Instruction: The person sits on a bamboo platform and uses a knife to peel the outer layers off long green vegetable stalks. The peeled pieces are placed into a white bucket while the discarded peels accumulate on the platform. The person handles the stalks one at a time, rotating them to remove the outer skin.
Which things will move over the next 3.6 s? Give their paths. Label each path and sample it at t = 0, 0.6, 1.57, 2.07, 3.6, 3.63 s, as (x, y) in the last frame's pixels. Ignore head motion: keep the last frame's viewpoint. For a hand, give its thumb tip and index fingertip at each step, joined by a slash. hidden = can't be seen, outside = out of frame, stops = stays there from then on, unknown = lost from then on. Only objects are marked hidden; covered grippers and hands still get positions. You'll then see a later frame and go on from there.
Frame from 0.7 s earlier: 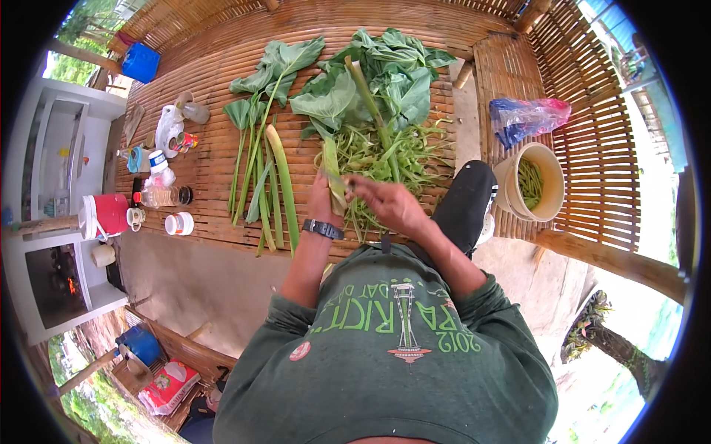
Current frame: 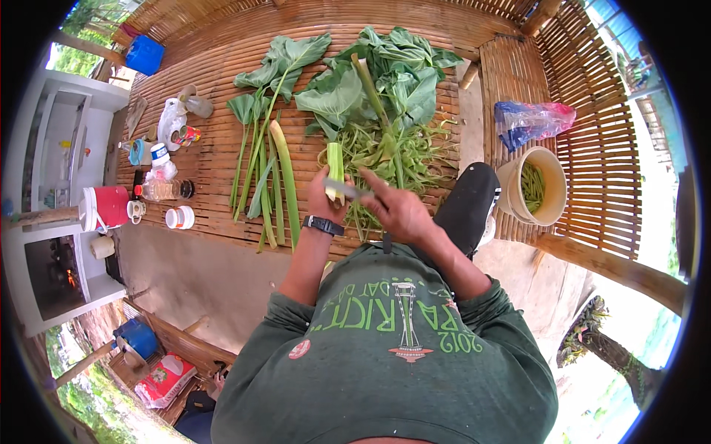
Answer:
short pale green taro stalk piece: (336, 173) (336, 167) (327, 173) (337, 174) (348, 161) (348, 162)
kitchen knife: (354, 192) (366, 157) (370, 166) hidden (359, 190) (358, 194)
left hand: (323, 166)/(340, 168) (327, 159)/(343, 160) (327, 167)/(330, 163) (326, 172)/(338, 160) (335, 147)/(355, 154) (333, 146)/(353, 153)
right hand: (366, 198)/(369, 164) (382, 165)/(372, 156) (375, 176)/(373, 166) (384, 187)/(385, 171) (374, 207)/(374, 180) (372, 212)/(372, 184)

